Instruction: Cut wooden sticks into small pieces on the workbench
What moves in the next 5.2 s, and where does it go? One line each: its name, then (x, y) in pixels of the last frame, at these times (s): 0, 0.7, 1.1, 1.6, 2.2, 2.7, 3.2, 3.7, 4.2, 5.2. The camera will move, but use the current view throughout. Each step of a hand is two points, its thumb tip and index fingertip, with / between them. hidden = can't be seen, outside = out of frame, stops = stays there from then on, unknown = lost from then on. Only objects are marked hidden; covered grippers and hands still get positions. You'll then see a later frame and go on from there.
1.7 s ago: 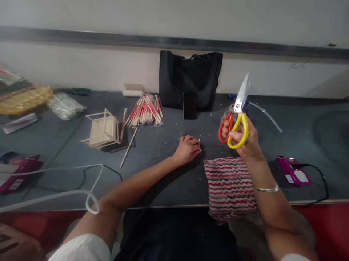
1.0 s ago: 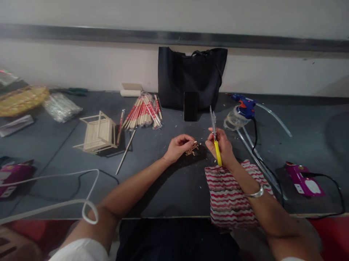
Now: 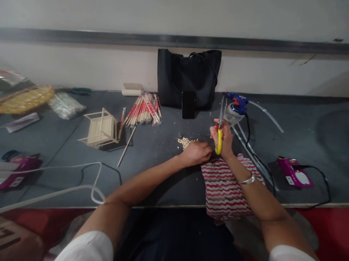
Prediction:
scissors with red and yellow handles: (220, 127) (198, 139) stops
left hand: (211, 153)/(209, 155) (187, 129)/(186, 130) (187, 128)/(185, 130) (187, 127)/(184, 131) (185, 127)/(184, 130) (185, 127)/(183, 130) (186, 125)/(183, 130) (187, 125)/(183, 130) (186, 126)/(182, 129) (187, 126)/(181, 127)
right hand: (211, 127)/(213, 121) (196, 141)/(195, 134) (196, 142)/(195, 134) (199, 143)/(195, 135) (200, 141)/(195, 131) stops

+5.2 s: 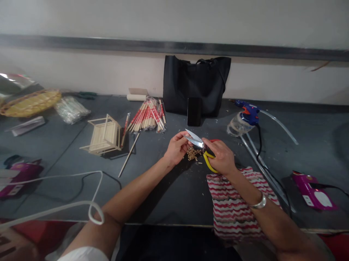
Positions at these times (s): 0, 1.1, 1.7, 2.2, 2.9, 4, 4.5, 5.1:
scissors with red and yellow handles: (204, 149) (205, 149) (204, 148) (204, 149) (204, 150) (205, 149) (211, 144) (211, 145)
left hand: (194, 135)/(187, 136) (195, 137)/(188, 138) (194, 138)/(188, 137) (196, 137)/(189, 137) (196, 137)/(190, 138) (197, 136)/(190, 139) (186, 140)/(187, 139) (188, 146)/(191, 149)

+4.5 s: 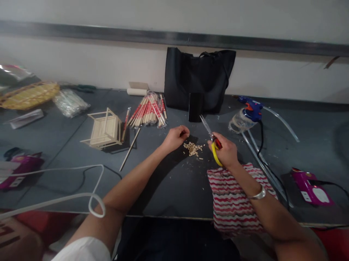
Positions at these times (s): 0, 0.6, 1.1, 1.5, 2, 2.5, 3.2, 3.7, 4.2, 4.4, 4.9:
scissors with red and yellow handles: (212, 140) (211, 141) (210, 141) (207, 144) stops
left hand: (187, 136)/(188, 135) (189, 142)/(191, 145) (190, 139)/(191, 141) (196, 131)/(192, 130) (198, 134)/(194, 132) (199, 133)/(193, 133) (198, 133)/(195, 131) (199, 133)/(195, 132) (199, 134)/(196, 133) (200, 135)/(197, 134) (201, 137)/(198, 136)

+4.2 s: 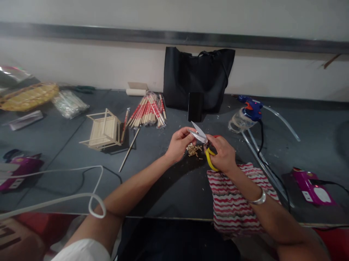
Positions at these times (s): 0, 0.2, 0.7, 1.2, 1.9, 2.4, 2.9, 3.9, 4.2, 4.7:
scissors with red and yellow handles: (206, 144) (206, 144) (206, 144) (206, 144) (211, 141) (207, 144) (206, 144) (205, 144) (206, 145) (214, 138)
small wooden stick piece: (195, 136) (195, 137) (195, 138) (196, 138) (195, 131) (195, 136) (196, 137) (196, 138) (195, 138) (192, 130)
left hand: (199, 134)/(196, 134) (200, 135)/(197, 134) (201, 137)/(197, 136) (201, 136)/(196, 137) (197, 130)/(194, 131) (199, 134)/(195, 133) (199, 134)/(194, 134) (200, 135)/(195, 135) (199, 135)/(194, 135) (193, 130)/(190, 131)

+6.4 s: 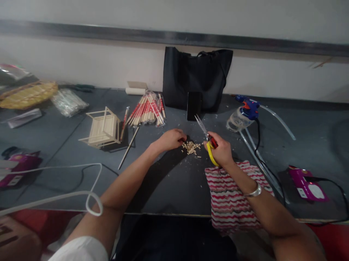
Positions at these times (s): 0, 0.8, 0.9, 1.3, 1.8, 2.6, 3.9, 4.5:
left hand: (179, 141)/(184, 144) (179, 144)/(183, 146) (180, 144)/(183, 147) (181, 145)/(181, 148) (192, 135)/(192, 136) (198, 136)/(194, 135) stops
right hand: (204, 141)/(204, 134) (204, 142)/(204, 134) (204, 142)/(203, 135) (203, 142)/(203, 135) (203, 144)/(203, 134) (203, 146)/(201, 137) (204, 148)/(199, 138) (206, 143)/(203, 137)

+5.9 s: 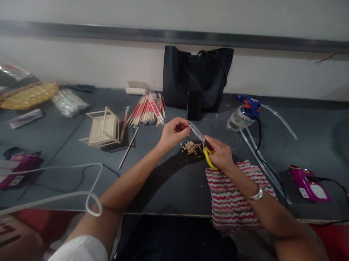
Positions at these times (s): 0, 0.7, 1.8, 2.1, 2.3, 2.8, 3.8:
left hand: (191, 129)/(188, 127) (197, 132)/(192, 132) (197, 134)/(192, 133) (196, 134)/(192, 132) (195, 134)/(192, 133) (191, 135)/(192, 134) (190, 136)/(190, 131)

